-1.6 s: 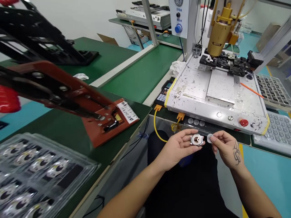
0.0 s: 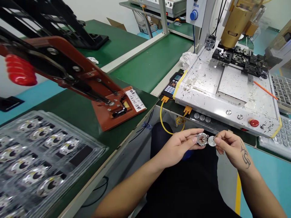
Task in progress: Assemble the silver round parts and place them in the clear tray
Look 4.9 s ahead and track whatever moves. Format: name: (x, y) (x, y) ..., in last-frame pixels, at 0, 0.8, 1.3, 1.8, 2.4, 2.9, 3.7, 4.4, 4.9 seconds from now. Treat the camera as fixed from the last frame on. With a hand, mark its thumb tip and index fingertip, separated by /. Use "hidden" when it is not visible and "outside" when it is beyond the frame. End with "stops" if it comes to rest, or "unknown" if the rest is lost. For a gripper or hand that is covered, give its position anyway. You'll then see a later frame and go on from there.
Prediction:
silver watch case: (202, 139) (202, 140) (202, 140) (202, 139) (199, 132) (194, 135) (191, 137) (165, 121) (141, 109)
small round silver disc: (211, 141) (204, 141) (203, 142) (202, 139) (199, 132) (194, 135) (191, 137) hidden hidden
left hand: (200, 138)/(205, 130) (203, 140)/(208, 131) (202, 141)/(208, 132) (203, 145)/(207, 134) (199, 139)/(198, 130) (196, 139)/(196, 137) (193, 137)/(192, 137) (78, 82)/(51, 108) outside
right hand: (213, 138)/(217, 145) (207, 139)/(209, 144) (206, 139)/(209, 145) (205, 140)/(210, 145) (202, 132)/(202, 133) (197, 137)/(196, 135) (193, 143)/(192, 126) (166, 129)/(164, 117) (140, 114)/(140, 105)

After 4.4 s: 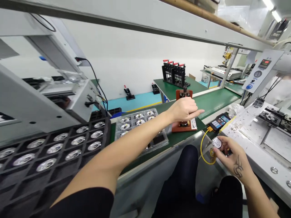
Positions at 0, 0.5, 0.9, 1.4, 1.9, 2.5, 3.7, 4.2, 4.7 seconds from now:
silver watch case: (217, 143) (201, 129) (192, 120) (185, 122) (184, 124) stops
silver watch case: (184, 124) (184, 124) (183, 121) (167, 118) (148, 117) (159, 123) (121, 128) outside outside
left hand: (203, 111)/(189, 116) (172, 90)/(174, 90) (185, 126)/(185, 124) (169, 122)/(170, 118) (153, 122)/(156, 115) (162, 130)/(166, 123) (138, 129)/(137, 128) (21, 171)/(12, 173) (70, 151)/(70, 151)
right hand: (215, 148)/(216, 140) (199, 131)/(200, 126) (190, 124)/(191, 119) (184, 125)/(183, 120) (193, 96)/(192, 102) (186, 104)/(179, 106) (183, 151)/(183, 146) unknown

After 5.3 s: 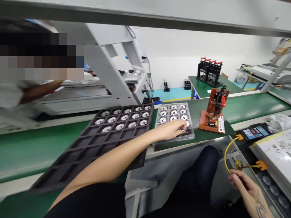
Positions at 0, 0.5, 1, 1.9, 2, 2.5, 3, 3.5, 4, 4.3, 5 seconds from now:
silver watch case: (183, 128) (265, 162) outside outside outside outside stops
silver watch case: hidden outside outside outside outside outside outside outside (247, 208) (244, 199) (247, 205)
left hand: (184, 132)/(184, 132) (266, 163)/(265, 167) outside outside outside outside (261, 209)/(264, 196) outside/(245, 203) (239, 205)/(238, 193) (235, 197)/(234, 186) (236, 202)/(237, 192)
right hand: (233, 175)/(230, 172) (257, 165)/(257, 154) outside outside outside outside unknown

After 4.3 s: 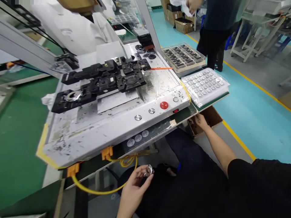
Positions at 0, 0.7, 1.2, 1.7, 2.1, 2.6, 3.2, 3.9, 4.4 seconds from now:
silver watch case: (149, 171) (150, 173) (144, 174) (135, 184) (119, 195) (107, 202) (129, 155) (136, 160) (136, 159)
open brown cardboard box: (206, 121) (203, 118) (199, 121) (194, 125) stops
clear plastic tray of discs: (146, 134) (146, 134) (146, 134) (146, 134) (146, 134) (146, 134) (150, 132) (152, 132) (153, 134)
left hand: (152, 174)/(147, 168) (154, 177)/(149, 169) (149, 175)/(146, 167) (144, 181)/(140, 171) (134, 189)/(131, 177) (126, 193)/(123, 180) (147, 153)/(143, 145) (150, 159)/(149, 149) (147, 160)/(147, 151)

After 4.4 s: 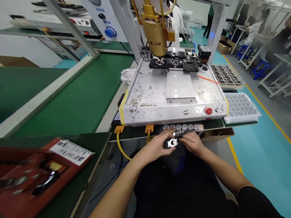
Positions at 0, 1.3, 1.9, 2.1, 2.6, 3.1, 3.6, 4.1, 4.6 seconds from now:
silver watch case: (173, 143) (172, 147) (172, 151) (173, 152) (174, 153) (176, 153) (174, 151) (165, 147) (159, 153)
small round silver disc: hidden (182, 143) (182, 149) (179, 150) (169, 158) (170, 157) (169, 154) (159, 152) (150, 160)
clear plastic tray of discs: (181, 128) (174, 130) stops
left hand: (173, 148)/(175, 141) (165, 151)/(169, 140) (162, 156)/(168, 143) (161, 157)/(169, 144) (163, 160)/(170, 145) (166, 159)/(173, 145) (169, 161)/(170, 143) (159, 158)/(161, 155) (152, 166)/(153, 160)
right hand: (182, 141)/(178, 142) (180, 141)/(184, 141) (182, 144)/(187, 149) (180, 146)/(185, 150) (172, 152)/(177, 155) (174, 152)/(178, 156) (173, 152)/(175, 150) (158, 154)/(164, 152) (150, 164)/(154, 159)

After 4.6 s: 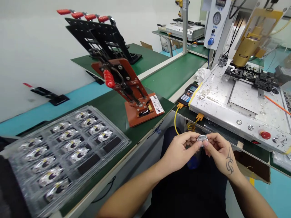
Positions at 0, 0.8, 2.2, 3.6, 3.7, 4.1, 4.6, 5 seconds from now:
silver watch case: (144, 113) (144, 113) (140, 110) (85, 136) (93, 136) (107, 138) (114, 141) (109, 155)
silver watch case: (202, 139) (194, 139) (153, 105) (142, 113) stops
small round silver disc: (202, 139) (194, 139) hidden hidden hidden hidden hidden hidden
left hand: (204, 143)/(203, 140) (195, 140)/(196, 139) (146, 113)/(146, 109) (83, 146)/(88, 130) (93, 145)/(94, 130) (110, 146)/(111, 131) (117, 151)/(118, 133) (84, 185)/(100, 157)
right hand: (203, 141)/(203, 140) (197, 146)/(190, 134) (152, 109)/(154, 103) (96, 85)/(90, 94) (97, 91)/(80, 89) (109, 133)/(108, 133) (112, 138)/(116, 135) (118, 152)/(125, 146)

